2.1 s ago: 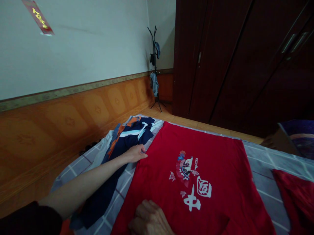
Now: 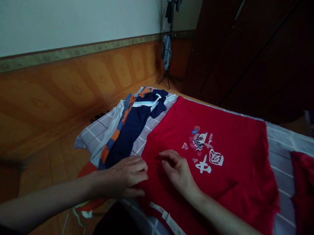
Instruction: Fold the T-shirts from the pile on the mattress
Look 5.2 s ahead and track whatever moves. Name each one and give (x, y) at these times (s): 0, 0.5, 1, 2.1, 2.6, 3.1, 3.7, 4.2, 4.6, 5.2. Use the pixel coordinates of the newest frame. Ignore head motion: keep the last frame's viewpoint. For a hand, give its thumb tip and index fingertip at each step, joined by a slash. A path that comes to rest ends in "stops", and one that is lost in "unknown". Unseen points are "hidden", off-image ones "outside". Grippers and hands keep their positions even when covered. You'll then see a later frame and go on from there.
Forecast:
red T-shirt with white print: (206, 160) (206, 160) (206, 160) hidden hidden (204, 141) (202, 142) (205, 139) (203, 145) (204, 145)
left hand: (142, 190)/(147, 180) (140, 186)/(153, 189) (139, 181)/(155, 181) unknown
right hand: (164, 160)/(158, 156) (216, 185)/(207, 175) outside unknown

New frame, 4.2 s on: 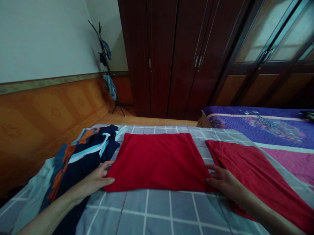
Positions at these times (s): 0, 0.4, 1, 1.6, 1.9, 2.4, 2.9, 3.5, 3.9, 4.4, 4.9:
red T-shirt with white print: (158, 162) (157, 170) stops
left hand: (118, 175)/(118, 162) (107, 190)/(115, 169) (159, 199)/(160, 202) (151, 176)/(154, 172) (142, 162)/(140, 150) (144, 165)/(141, 149) unknown
right hand: (204, 178)/(199, 166) (218, 187)/(212, 175) (173, 200)/(172, 205) (179, 175)/(185, 158) (176, 174)/(183, 157) (164, 153)/(167, 142) (167, 153)/(171, 143) (151, 164)/(153, 151) stops

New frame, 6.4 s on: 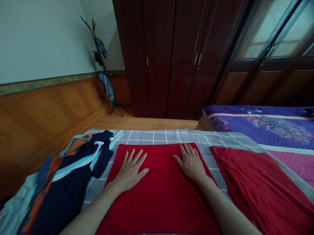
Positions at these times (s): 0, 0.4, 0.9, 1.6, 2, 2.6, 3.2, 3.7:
left hand: (148, 169)/(146, 154) (148, 170)/(147, 154) (154, 176)/(150, 153) (172, 227)/(171, 177) outside/(178, 183) outside/(149, 188) (152, 214)/(153, 177) (133, 215)/(135, 177)
right hand: (174, 156)/(181, 146) (160, 170)/(163, 153) (155, 177)/(156, 160) (186, 199)/(186, 178) (177, 200)/(170, 180) (187, 205)/(188, 183) (158, 196)/(155, 177) (185, 190)/(184, 172)

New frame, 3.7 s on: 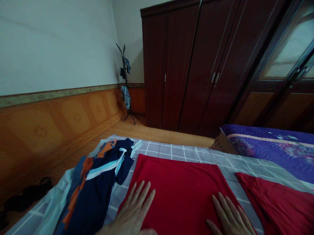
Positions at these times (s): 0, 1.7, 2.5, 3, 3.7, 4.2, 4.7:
red T-shirt with white print: (179, 196) hidden (145, 195) (146, 196) (150, 197) stops
left hand: (156, 233)/(157, 191) (130, 174)/(133, 169) (132, 185)/(133, 167) (131, 191)/(135, 167) (129, 186)/(138, 172) outside/(176, 230) outside

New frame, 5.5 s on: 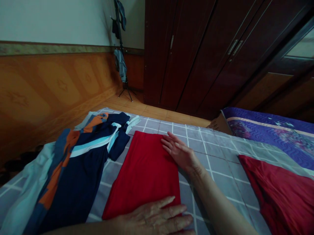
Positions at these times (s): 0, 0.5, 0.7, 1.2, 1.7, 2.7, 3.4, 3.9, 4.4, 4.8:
left hand: outside outside outside/(192, 214) (140, 150)/(142, 140) (158, 164)/(161, 148) (155, 150)/(158, 137) (156, 150)/(156, 136) (159, 155)/(160, 141) (175, 159)/(173, 139) (169, 146)/(169, 137)
right hand: (175, 145)/(168, 135) (167, 151)/(160, 139) (158, 161)/(150, 148) (141, 175)/(138, 172) outside/(107, 202) (135, 183)/(135, 162) (164, 151)/(167, 139) (162, 152)/(166, 141) (164, 154)/(166, 139) (162, 152)/(166, 139)

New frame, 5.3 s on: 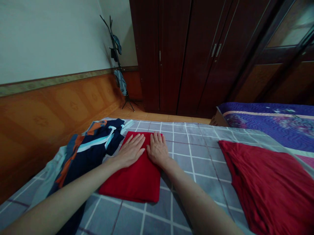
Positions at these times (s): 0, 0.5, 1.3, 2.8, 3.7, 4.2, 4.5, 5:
red T-shirt with white print: (136, 166) (136, 166) (136, 166) (135, 162) (171, 197) (186, 207) (189, 206) (292, 207)
left hand: (142, 148)/(144, 138) (132, 163)/(132, 148) (127, 175)/(128, 154) (119, 162)/(121, 150) (141, 154)/(143, 147) (160, 164)/(157, 163) (165, 164)/(161, 165) (242, 140)/(234, 136)
right hand: (147, 146)/(151, 135) (141, 151)/(144, 140) (124, 170)/(131, 150) (135, 174)/(142, 173) (206, 216)/(201, 204) outside/(225, 214) outside/(233, 218) outside

